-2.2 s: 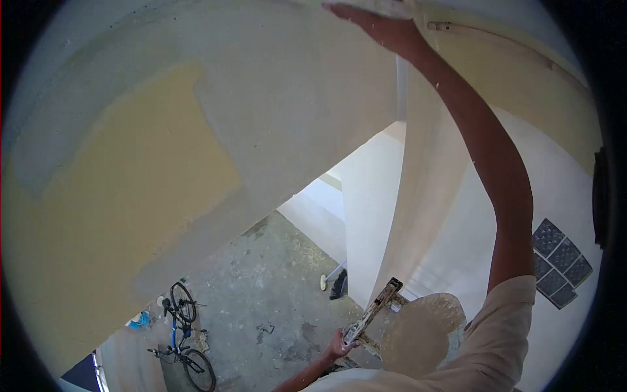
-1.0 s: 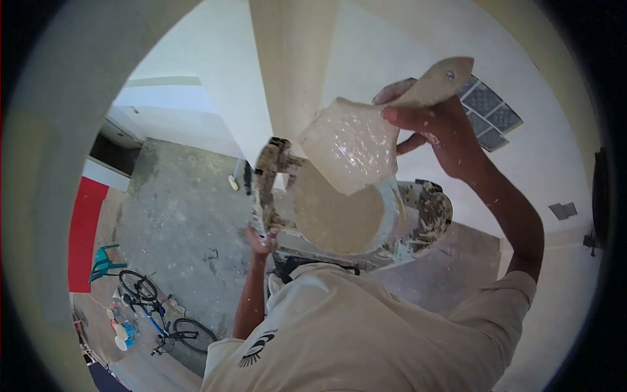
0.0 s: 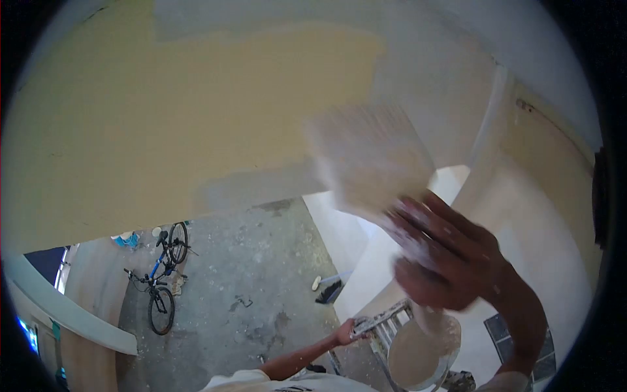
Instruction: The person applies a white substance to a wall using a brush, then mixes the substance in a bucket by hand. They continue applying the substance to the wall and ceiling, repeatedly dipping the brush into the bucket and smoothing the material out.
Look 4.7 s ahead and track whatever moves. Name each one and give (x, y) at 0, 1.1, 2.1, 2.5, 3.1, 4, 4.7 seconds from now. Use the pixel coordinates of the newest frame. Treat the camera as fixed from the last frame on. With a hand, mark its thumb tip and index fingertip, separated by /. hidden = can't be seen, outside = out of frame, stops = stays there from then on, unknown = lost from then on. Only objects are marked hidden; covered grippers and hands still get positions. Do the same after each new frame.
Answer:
wide white paint brush: (390, 201) (385, 158) (353, 103) (157, 138) (155, 134) (492, 329) (447, 356)
left hand: (370, 337)/(371, 325) (369, 335)/(371, 321) (370, 335)/(372, 322) (370, 335)/(371, 323) (369, 336)/(371, 325) (358, 335)/(363, 327) (358, 334)/(356, 319)
right hand: (411, 261)/(406, 263) (409, 192)/(405, 187) (339, 106)/(355, 85) (142, 126)/(152, 94) (133, 119)/(140, 92) (508, 345)/(522, 328) (459, 355)/(457, 356)

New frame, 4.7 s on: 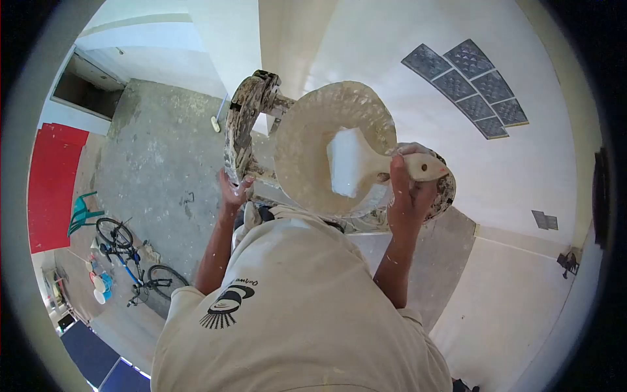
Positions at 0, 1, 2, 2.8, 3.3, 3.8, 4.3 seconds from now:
wide white paint brush: (377, 165) (393, 158) (406, 169) (409, 163) (419, 166) (392, 178) (387, 169)
left hand: (249, 177)/(234, 160) (177, 211)/(184, 169) (388, 181)/(401, 131) (398, 170)/(404, 123) (411, 168)/(414, 130) (180, 141)/(191, 124) (225, 150)/(232, 130)
right hand: (400, 157)/(398, 157) (431, 161)/(432, 153) (393, 163)/(408, 162) (387, 176)/(409, 166) (388, 169)/(402, 159) (399, 179)/(399, 178) (421, 173)/(433, 174)

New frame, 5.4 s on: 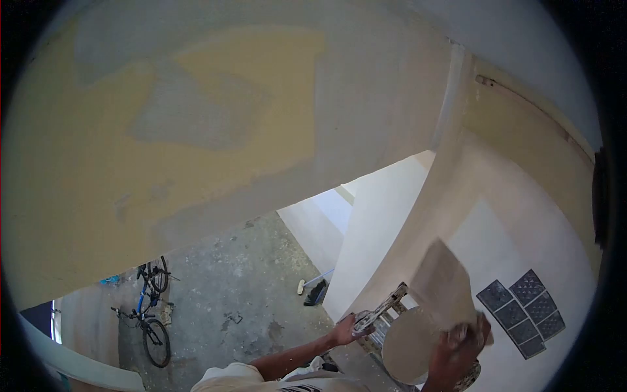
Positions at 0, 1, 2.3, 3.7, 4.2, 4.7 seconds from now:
wide white paint brush: (451, 304) (325, 71) (339, 126) (389, 16) (324, 232) (334, 93)
right hand: (458, 327)/(473, 311) (346, 113)/(340, 81) (364, 152)/(350, 136) (379, 13)/outside (343, 247)/(326, 232) (359, 117)/(342, 96)

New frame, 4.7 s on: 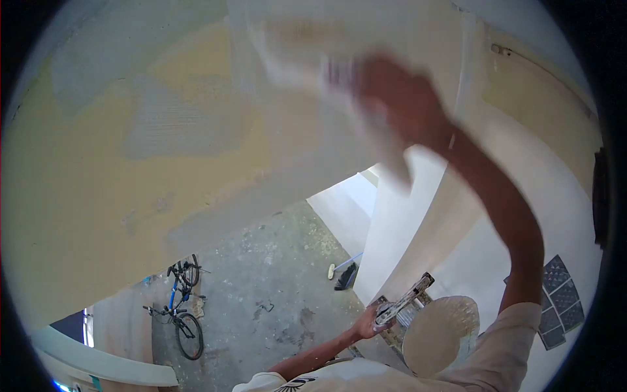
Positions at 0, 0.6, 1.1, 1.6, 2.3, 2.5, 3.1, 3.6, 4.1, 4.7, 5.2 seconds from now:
wide white paint brush: (328, 78) (338, 123) (345, 164) (327, 45) (370, 118) outside outside (446, 6) (407, 174) (378, 87) (397, 40)
right hand: (362, 102)/(338, 81) outside (371, 194)/(350, 188) (347, 68)/(330, 31) (392, 138)/(374, 122) (412, 7)/outside (436, 9)/outside (452, 19)/outside (422, 192)/(409, 181) (399, 118)/(388, 100) (408, 52)/(404, 31)

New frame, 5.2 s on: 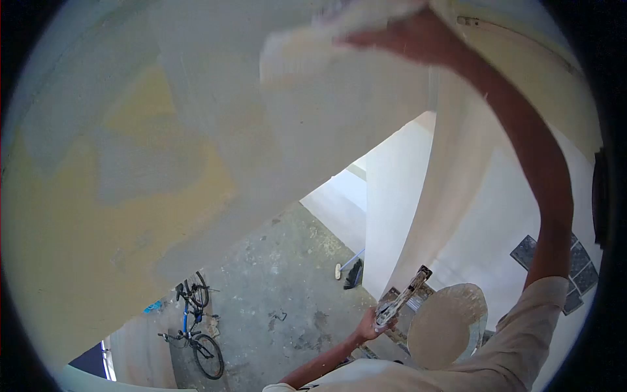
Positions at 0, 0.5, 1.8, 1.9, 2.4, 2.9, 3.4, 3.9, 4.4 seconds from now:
wide white paint brush: (333, 34) (316, 106) (259, 109) (291, 3) (289, 202) (306, 35) (307, 254) (313, 262) (326, 65)
right hand: (347, 44)/(339, 22) (353, 123)/(331, 109) (287, 129)/(259, 102) (253, 36)/(242, 6) (314, 221)/(295, 215) (261, 35)/(255, 15) (330, 276)/(324, 274) (334, 274)/(319, 273) (325, 93)/(310, 71)

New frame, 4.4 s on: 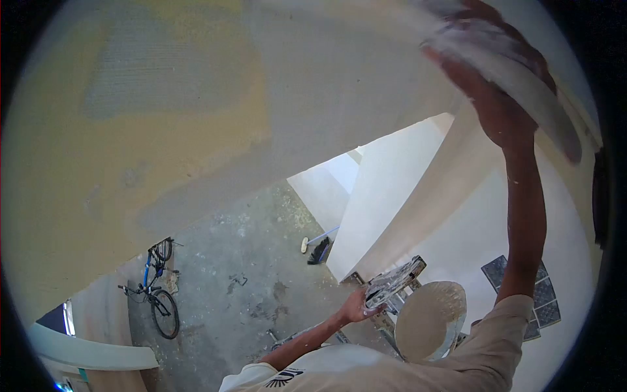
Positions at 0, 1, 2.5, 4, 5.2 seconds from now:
wide white paint brush: (465, 44) (513, 299) (481, 341) (486, 354) (451, 323)
left hand: (384, 306)/(381, 297) (383, 308)/(384, 292) (376, 309)/(376, 294) (375, 210)/(379, 212) (362, 296)/(363, 296)
right hand: (448, 66)/(449, 40) (518, 316)/(527, 305) (506, 333)/(512, 316) (514, 352)/(513, 343) (443, 326)/(452, 315)

